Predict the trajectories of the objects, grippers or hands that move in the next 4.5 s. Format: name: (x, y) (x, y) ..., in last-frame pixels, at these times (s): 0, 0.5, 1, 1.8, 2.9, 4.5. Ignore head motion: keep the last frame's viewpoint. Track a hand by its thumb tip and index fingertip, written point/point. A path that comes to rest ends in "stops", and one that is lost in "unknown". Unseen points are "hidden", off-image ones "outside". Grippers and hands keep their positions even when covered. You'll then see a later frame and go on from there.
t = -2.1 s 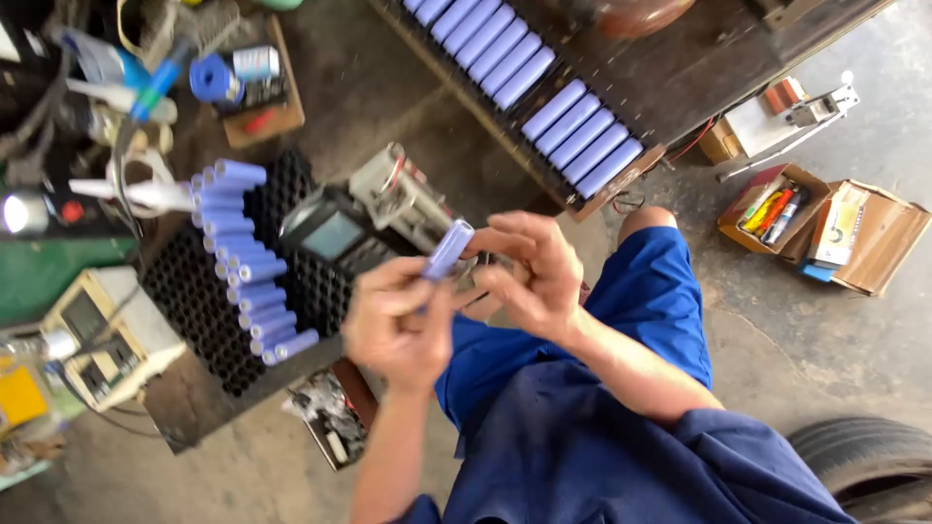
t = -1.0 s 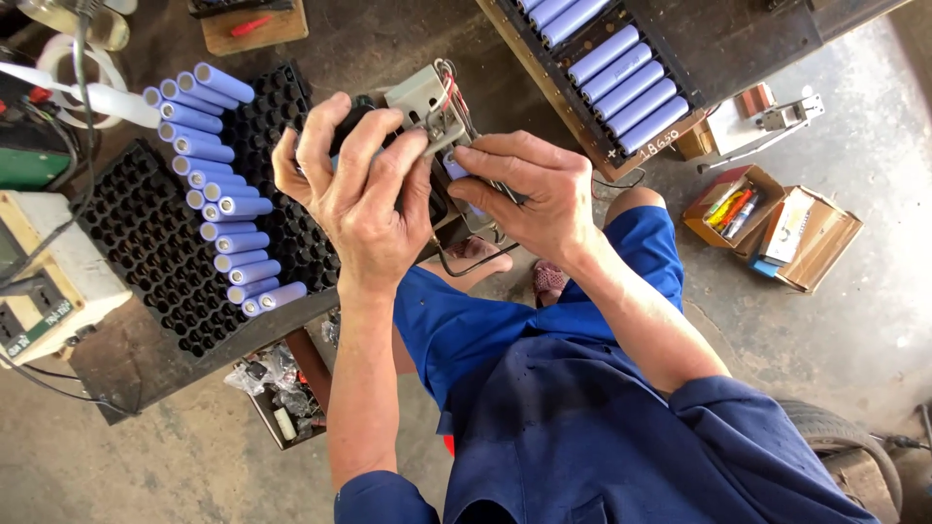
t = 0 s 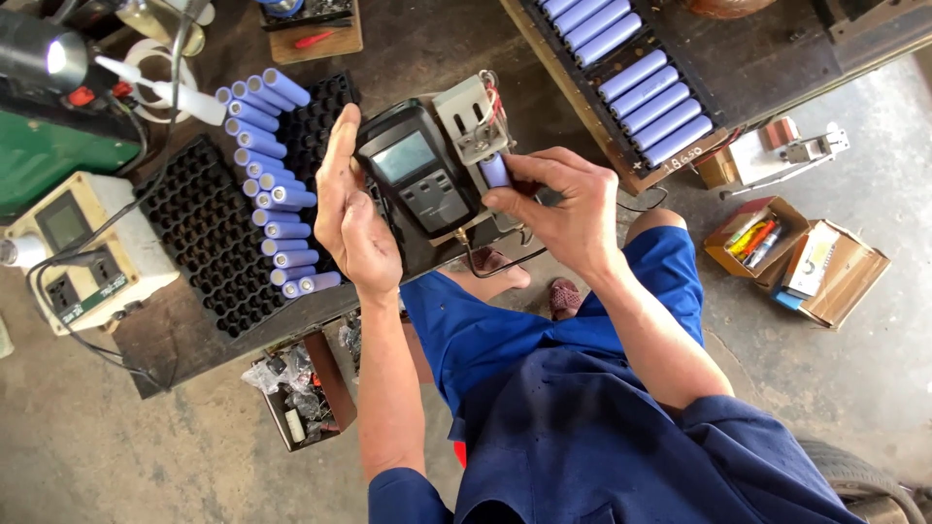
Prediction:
purple battery cell: (495, 173) (496, 175) (497, 176) (493, 176) (477, 279) hidden
left hand: (354, 192)/(347, 126) (349, 195)/(345, 129) (345, 198)/(344, 131) (468, 154)/(466, 145) (492, 277)/(484, 262) outside
right hand: (487, 193)/(505, 159) (484, 195)/(501, 165) (490, 192)/(505, 166) (486, 204)/(504, 155) (491, 271)/(494, 263) (545, 247)/(564, 163)

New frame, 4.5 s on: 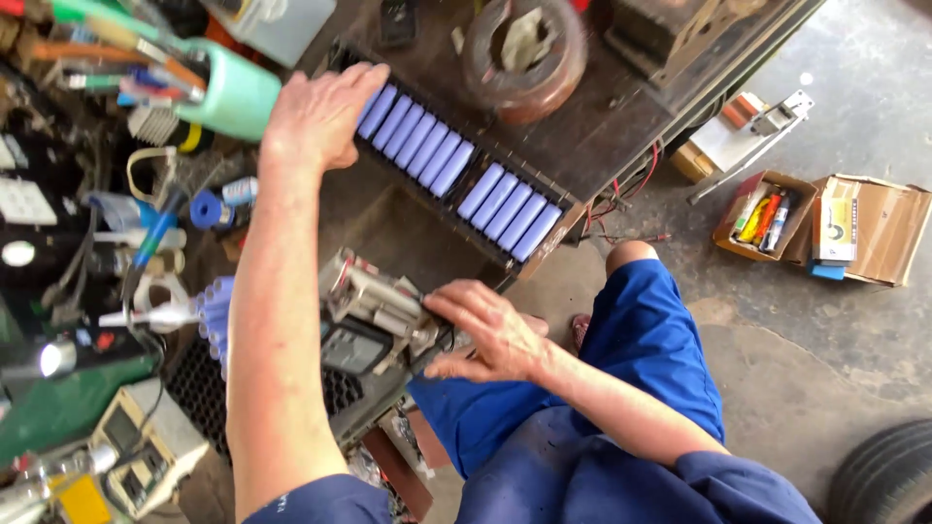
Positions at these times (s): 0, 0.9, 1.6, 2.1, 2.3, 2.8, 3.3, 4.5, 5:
purple battery cell: (366, 105) hidden (410, 286) (411, 291) (410, 294) (410, 291) (413, 289) stops
right hand: (431, 376)/(427, 299) (443, 338)/(441, 294) (355, 350)/(360, 322) (361, 346)/(358, 319) (363, 344)/(360, 319) (367, 345)/(366, 312) (366, 349)/(371, 317) stops

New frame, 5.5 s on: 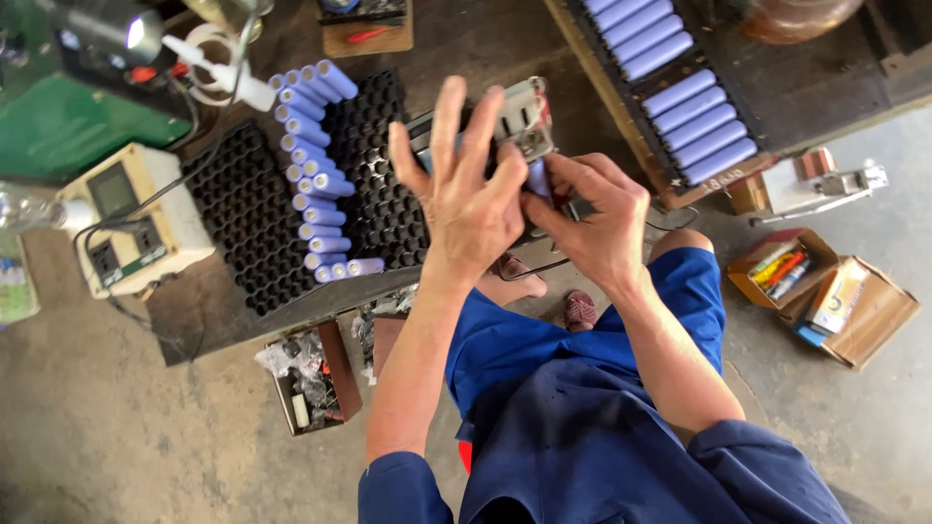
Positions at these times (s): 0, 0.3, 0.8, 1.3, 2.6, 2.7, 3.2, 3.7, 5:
purple battery cell: (537, 178) (540, 172) (504, 236) (312, 101) hidden hidden hidden hidden (314, 95)
purple battery cell: hidden hidden hidden hidden outside outside outside outside (543, 162)
left hand: (522, 153)/(517, 159) (496, 144)/(504, 159) (496, 237)/(484, 221) (319, 93)/(316, 81) outside outside outside outside (524, 139)/(519, 136)
right hand: (526, 189)/(541, 161) (533, 184)/(538, 163) (516, 246)/(528, 227) (568, 186)/(585, 160) (611, 204)/(603, 157) (613, 203)/(603, 155) (611, 201)/(599, 155) (624, 170)/(618, 147) (525, 179)/(546, 146)

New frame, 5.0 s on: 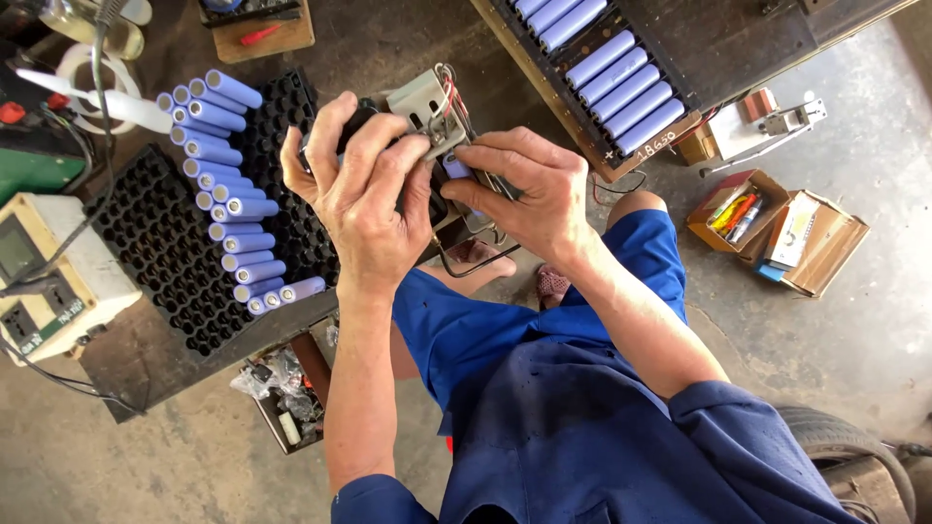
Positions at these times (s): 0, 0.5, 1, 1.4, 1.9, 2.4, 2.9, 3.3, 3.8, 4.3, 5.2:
purple battery cell: (457, 170) (456, 170) (457, 170) (457, 169) (455, 170) (458, 174) (464, 184) (400, 234) (129, 106) (205, 128) hidden
left hand: (429, 151)/(427, 145) (431, 160)/(428, 148) (325, 186)/(316, 121) (306, 197)/(305, 126) (312, 197)/(312, 129) (430, 151)/(434, 153) (422, 162)/(416, 145) (395, 235)/(385, 235) (177, 117)/(114, 75) (225, 121)/(218, 109) outside
right hand: (443, 190)/(458, 152) (444, 191)/(460, 154) (446, 195)/(466, 152) (447, 196)/(469, 155) (446, 196)/(466, 157) (445, 195)/(465, 158) (458, 184)/(466, 169) (442, 252)/(456, 213) (523, 182)/(529, 171) (519, 171)/(523, 163) (521, 178)/(526, 157)

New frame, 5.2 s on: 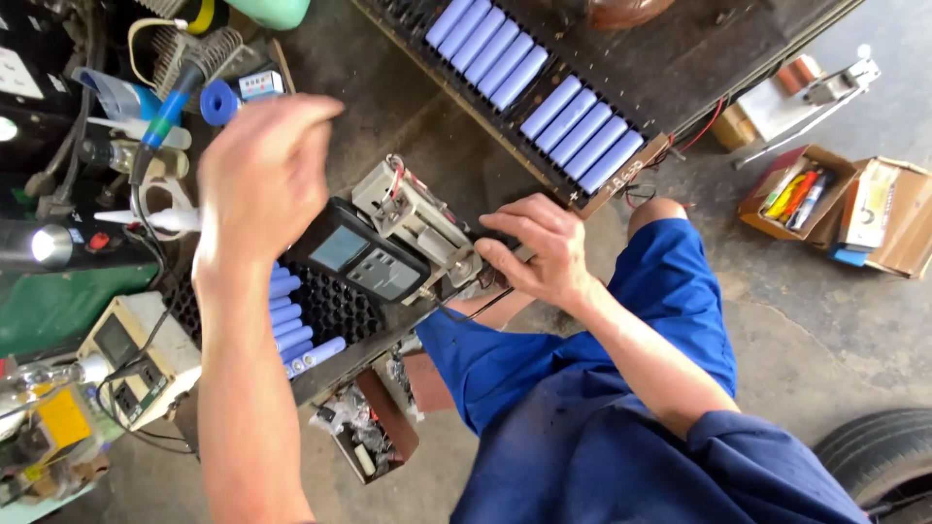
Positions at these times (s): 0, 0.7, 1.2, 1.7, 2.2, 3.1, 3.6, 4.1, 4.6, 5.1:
purple battery cell: (449, 19) (454, 15) (427, 1) (441, 258) (404, 253) (409, 251) (409, 253) (419, 250) stops
left hand: (307, 129)/(331, 110) (416, 62)/outside (419, 7)/(398, 38) (451, 278)/(450, 286) (376, 240)/(376, 229) (374, 248)/(381, 238) (290, 293)/(270, 241) (287, 300)/(272, 241) (288, 300)/(275, 244) (398, 249)/(392, 236)
right hand: (477, 243)/(483, 220) (485, 247)/(489, 213) (499, 229)/(498, 203) (438, 261)/(447, 228) (404, 257)/(404, 232) (412, 259)/(418, 232) (411, 271)/(423, 235) stops

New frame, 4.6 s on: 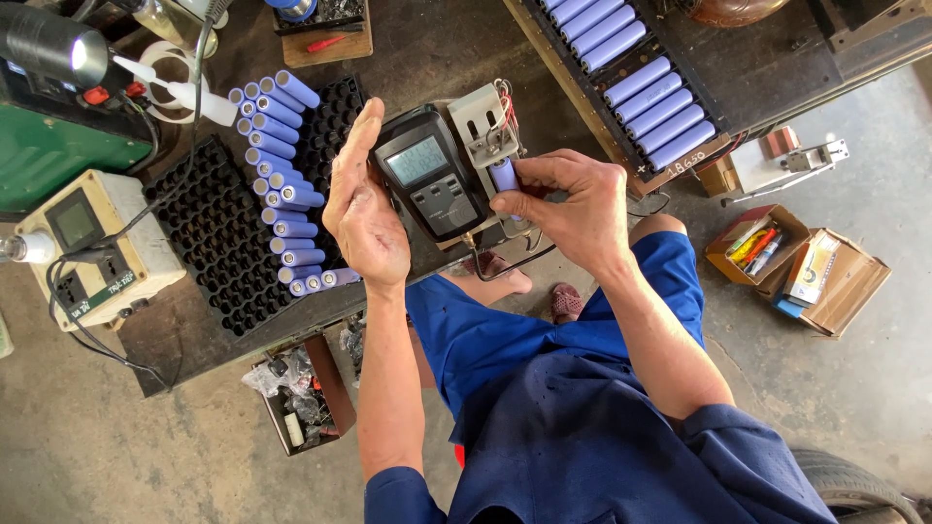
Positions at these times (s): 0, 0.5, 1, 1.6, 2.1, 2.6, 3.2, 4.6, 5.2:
purple battery cell: (504, 178) (506, 176) (504, 180) (519, 224) (297, 176) (287, 227) (285, 275) hidden hidden
left hand: (364, 189)/(370, 122) (485, 168)/(482, 154) (465, 155)/(475, 176) (513, 253)/(534, 226) (309, 175)/(282, 155) (290, 221)/(261, 204) (283, 276)/(283, 246) (508, 31)/outside outside
right hand: (493, 199)/(511, 167) (492, 199)/(515, 163) (498, 195)/(506, 169) (505, 235)/(518, 211) (539, 199)/(541, 189) (540, 181)/(543, 175) (533, 179)/(538, 173) (553, 177)/(550, 165) (566, 175)/(561, 162)

